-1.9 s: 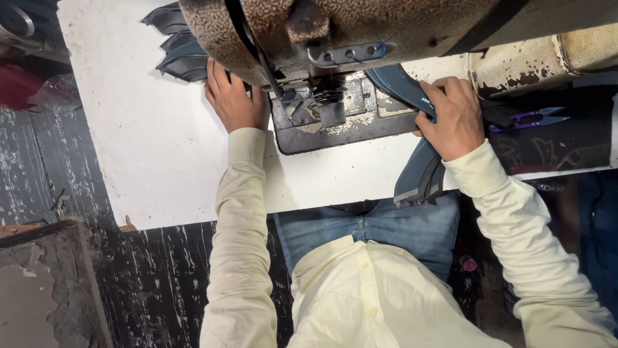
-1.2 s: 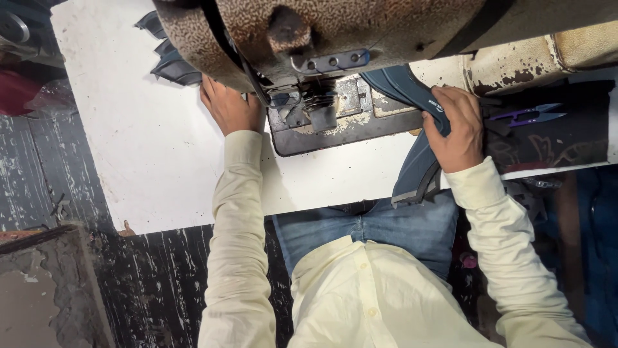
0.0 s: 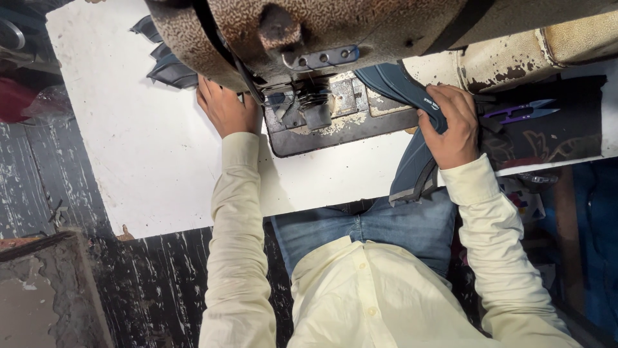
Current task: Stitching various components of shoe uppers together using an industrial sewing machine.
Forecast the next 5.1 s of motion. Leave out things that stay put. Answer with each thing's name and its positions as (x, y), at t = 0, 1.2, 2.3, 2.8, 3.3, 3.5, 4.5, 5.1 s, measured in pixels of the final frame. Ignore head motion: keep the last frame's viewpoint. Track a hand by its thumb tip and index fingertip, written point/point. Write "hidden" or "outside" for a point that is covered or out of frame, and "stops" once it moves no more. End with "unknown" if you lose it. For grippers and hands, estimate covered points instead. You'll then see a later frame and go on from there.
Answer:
blue V-shaped shoe upper piece: (432, 106) (439, 108) (312, 177) (309, 165) (299, 152) (292, 139) (272, 67) (258, 78)
left hand: (246, 87)/(230, 70) (243, 79)/(221, 58) (297, 139)/(281, 112) (295, 134)/(278, 105) (304, 163)/(271, 122) (295, 156)/(272, 119) (278, 86)/(259, 49) (287, 100)/(282, 78)
right hand: (424, 113)/(430, 89) (428, 112)/(437, 92) (306, 128)/(304, 108) (306, 121)/(302, 108) (311, 118)/(306, 104) (309, 118)/(305, 105) (315, 118)/(310, 105) (532, 120)/(526, 103)

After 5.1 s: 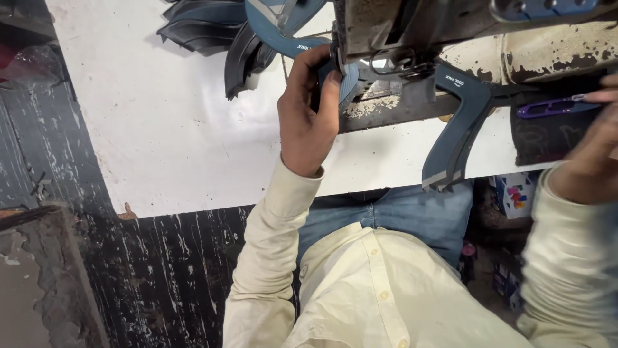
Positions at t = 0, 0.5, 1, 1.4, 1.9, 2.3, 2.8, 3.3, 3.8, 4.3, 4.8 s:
blue V-shaped shoe upper piece: (311, 48) (319, 46) (316, 54) (328, 70) (336, 85) (343, 101) (319, 71) (297, 43) (297, 43) (297, 43) hidden
blue V-shaped shoe upper piece: (468, 92) (468, 92) (468, 92) (468, 92) (468, 92) (468, 92) (472, 98) (373, 183) (367, 159) (352, 132) (340, 98)
left hand: (335, 77)/(332, 51) (338, 75)/(336, 45) (330, 71)/(339, 41) (349, 87)/(341, 66) (345, 108)/(332, 77) (351, 141)/(321, 100) (326, 92)/(314, 49) (349, 142)/(327, 107) (340, 106)/(323, 76) (348, 154)/(325, 109) (334, 96)/(324, 49)

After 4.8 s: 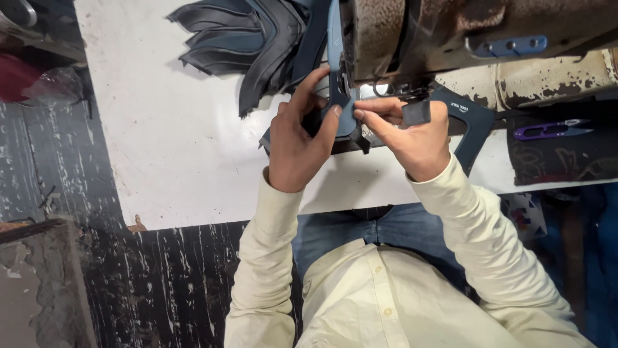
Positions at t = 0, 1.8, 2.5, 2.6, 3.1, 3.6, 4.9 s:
blue V-shaped shoe upper piece: (342, 111) (325, 72) (321, 84) (319, 81) (337, 108) (329, 91) (290, 58)
blue V-shaped shoe upper piece: (473, 116) (473, 116) (473, 116) (473, 116) (473, 116) (473, 116) (375, 176)
left hand: (336, 110)/(327, 68) (335, 91)/(342, 68) (339, 110)/(332, 88) (339, 112)/(327, 84) (346, 153)/(323, 118) (330, 106)/(319, 68) (345, 138)/(327, 103)
right hand: (364, 115)/(361, 104) (582, 151)/(588, 131) (359, 114)/(358, 100) (357, 115)/(356, 101) (360, 114)/(356, 101) (371, 114)/(371, 103) (361, 126)/(360, 109)

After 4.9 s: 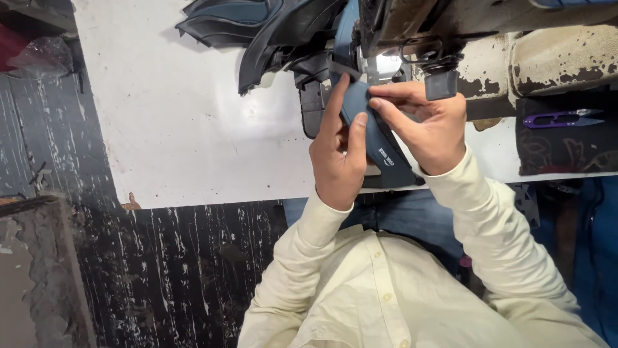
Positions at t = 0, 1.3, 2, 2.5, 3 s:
blue V-shaped shoe upper piece: (388, 160) (356, 101) stops
left hand: (359, 117)/(342, 78) (347, 107)/(335, 61) (350, 106)/(337, 58) stops
right hand: (378, 105)/(378, 86) (386, 89)/(389, 86) (383, 89)/(381, 74) (379, 91)/(378, 74) (376, 94)/(376, 78)

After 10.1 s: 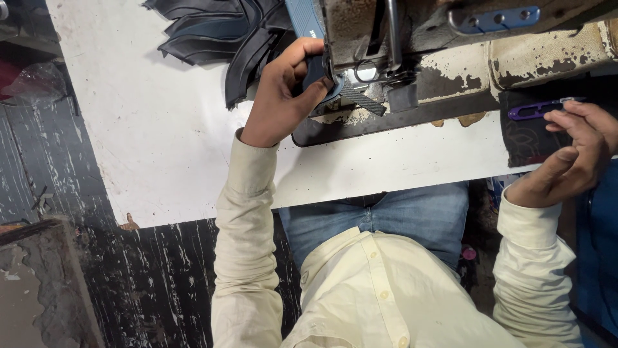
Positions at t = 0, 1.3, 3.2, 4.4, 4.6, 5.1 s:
blue V-shaped shoe upper piece: (316, 64) (321, 93) (314, 57) (293, 7) (263, 40) (274, 75)
left hand: (328, 82)/(333, 50) (327, 110)/(320, 78) (317, 94)/(304, 46) (322, 25)/outside (312, 52)/(321, 26) (298, 121)/(301, 102)
right hand: (567, 151)/(558, 115) (356, 114)/(353, 98) unknown

